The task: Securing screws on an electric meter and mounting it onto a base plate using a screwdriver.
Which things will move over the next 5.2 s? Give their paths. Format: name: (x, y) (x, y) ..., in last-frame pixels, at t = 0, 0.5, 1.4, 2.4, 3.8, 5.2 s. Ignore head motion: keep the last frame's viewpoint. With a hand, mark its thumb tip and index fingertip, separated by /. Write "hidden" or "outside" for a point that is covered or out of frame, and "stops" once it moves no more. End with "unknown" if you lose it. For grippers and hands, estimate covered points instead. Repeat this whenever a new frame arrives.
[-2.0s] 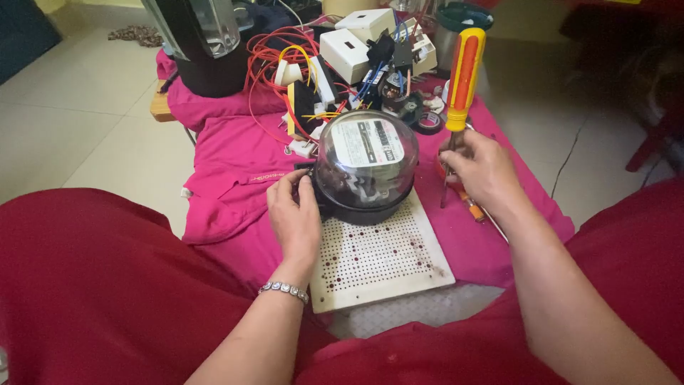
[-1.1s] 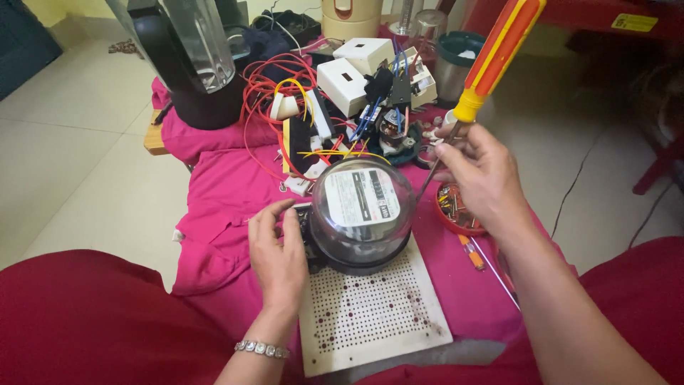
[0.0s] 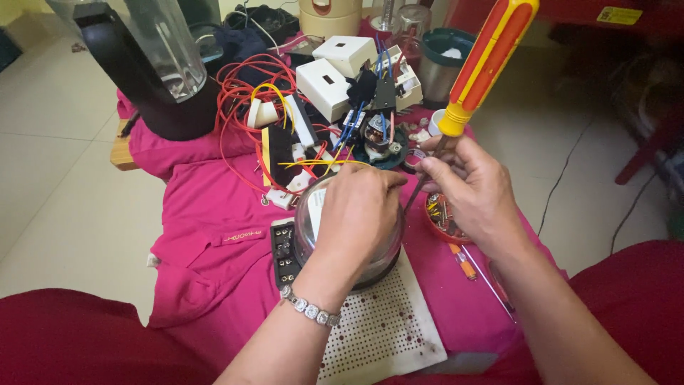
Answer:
large yellow and red screwdriver: (457, 113) (449, 117) (435, 121) (435, 126) (435, 129) (431, 134)
left hand: (395, 192)/(408, 187) (396, 192)/(411, 190) (405, 197)/(411, 193) (405, 199)/(409, 195) (406, 200)/(406, 200) (407, 201)/(401, 200)
right hand: (428, 160)/(425, 143) (422, 162)/(420, 145) (418, 174)/(412, 165) (412, 182)/(408, 166) (419, 185)/(417, 177) (407, 185)/(410, 179)

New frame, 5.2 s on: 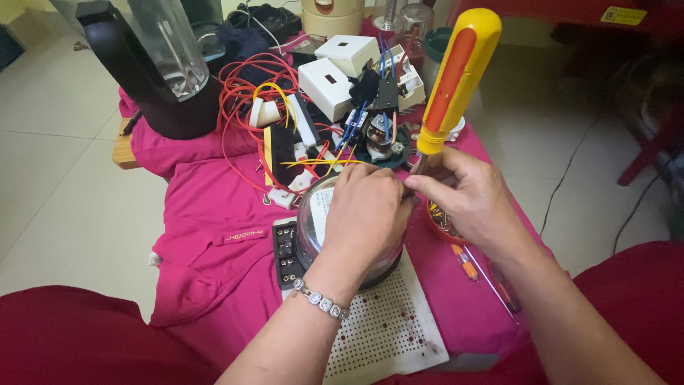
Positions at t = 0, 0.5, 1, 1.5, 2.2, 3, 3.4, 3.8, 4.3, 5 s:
right hand: (410, 183)/(413, 177) (410, 181)/(414, 177) (411, 182)/(412, 174) (418, 180)/(406, 168) (420, 165)/(410, 149) (416, 178)/(415, 167) (419, 187)/(412, 172) (412, 182)/(416, 178) (416, 186)/(406, 173) (414, 189)/(412, 179)

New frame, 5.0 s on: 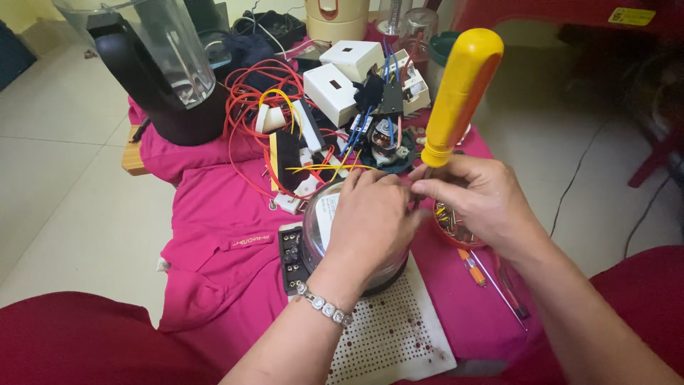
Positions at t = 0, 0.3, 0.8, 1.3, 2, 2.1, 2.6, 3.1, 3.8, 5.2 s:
large yellow and red screwdriver: (439, 144) (444, 143) (443, 145) (433, 141) (427, 142) (431, 140) (445, 137) (449, 138) (395, 116) (303, 167)
left hand: (422, 208)/(408, 205) (418, 206)/(411, 206) (425, 207)/(412, 204) (416, 202)/(415, 201) (408, 203)/(409, 199) (413, 203)/(411, 198) (418, 202)/(421, 197) (417, 203)/(420, 202) (272, 251)/(276, 247) (293, 258)/(297, 253)
right hand: (420, 193)/(418, 182) (413, 189)/(413, 178) (412, 188)/(422, 181) (421, 184)/(417, 171) (410, 185)/(411, 179) (409, 184)/(414, 179) (430, 184)/(419, 176) (422, 180)/(422, 176) (349, 167)/(350, 162) (275, 217)/(284, 214)

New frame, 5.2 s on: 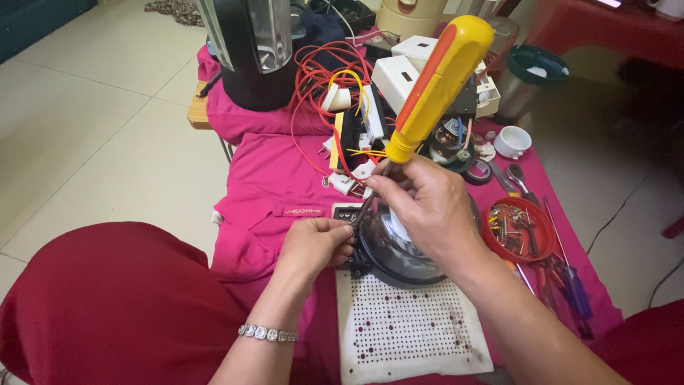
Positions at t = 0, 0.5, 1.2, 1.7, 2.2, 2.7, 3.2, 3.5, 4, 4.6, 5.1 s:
large yellow and red screwdriver: (405, 140) (395, 137) (399, 139) (357, 140) (361, 141) (370, 134) (371, 127) (365, 130) (367, 143) (338, 138) (346, 130)
left hand: (347, 231)/(347, 228) (349, 234)/(359, 216) (352, 232)/(353, 219) (352, 232)/(355, 218) (351, 233)/(354, 215) (352, 232)/(352, 220) stops
right hand: (368, 182)/(373, 182) (363, 182)/(371, 186) (391, 158)/(382, 109) (346, 172)/(348, 142) (342, 160)/(358, 137) (354, 164)/(359, 112) (362, 156)/(361, 101) (358, 162)/(355, 109) (340, 150)/(353, 119) (335, 162)/(331, 114) (337, 146)/(337, 102)

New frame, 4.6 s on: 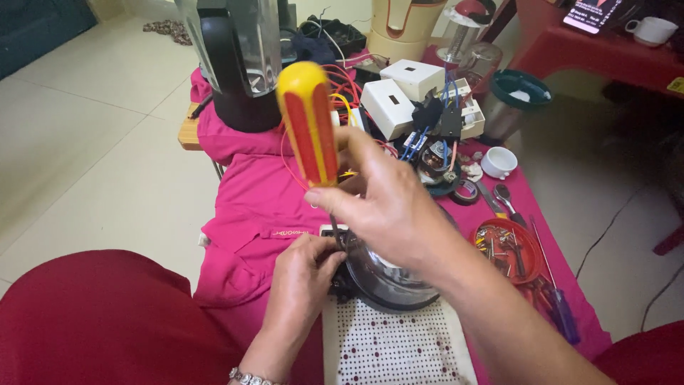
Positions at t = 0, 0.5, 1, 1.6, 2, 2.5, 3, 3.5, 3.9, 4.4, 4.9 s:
large yellow and red screwdriver: (321, 173) (328, 165) (350, 159) (340, 162) (325, 156) (321, 173) (356, 159) (324, 167) (322, 174) (325, 174) (336, 163)
right hand: (317, 197)/(314, 150) (319, 181)/(320, 138) (307, 150)/(319, 149) (313, 178)/(327, 169) (283, 152)/(305, 114) (283, 176)/(295, 171) (324, 141)/(332, 140) (278, 168)/(294, 145) (290, 188)/(308, 207) (298, 209)/(316, 202) (323, 196)/(326, 161)

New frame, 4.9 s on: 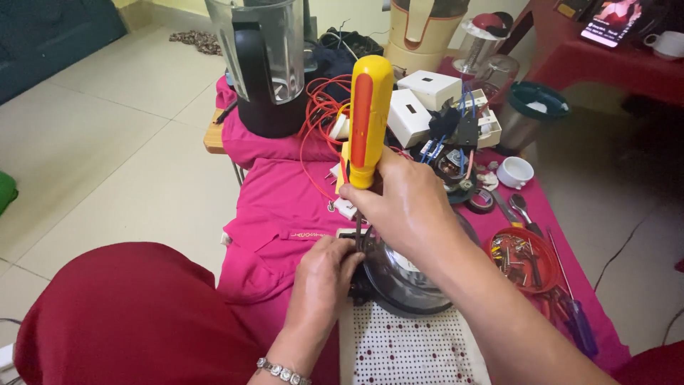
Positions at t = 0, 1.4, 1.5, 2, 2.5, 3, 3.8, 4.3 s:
large yellow and red screwdriver: (363, 164) (383, 175) (384, 175) (383, 165) (394, 165) (401, 183) (399, 169) (398, 170)
right hand: (351, 194)/(354, 161) (370, 207)/(366, 188) (369, 209)/(367, 189) (366, 197)/(373, 166) (371, 198)/(382, 160) (384, 216)/(378, 201) (376, 204)/(382, 188) (376, 205)/(384, 182)

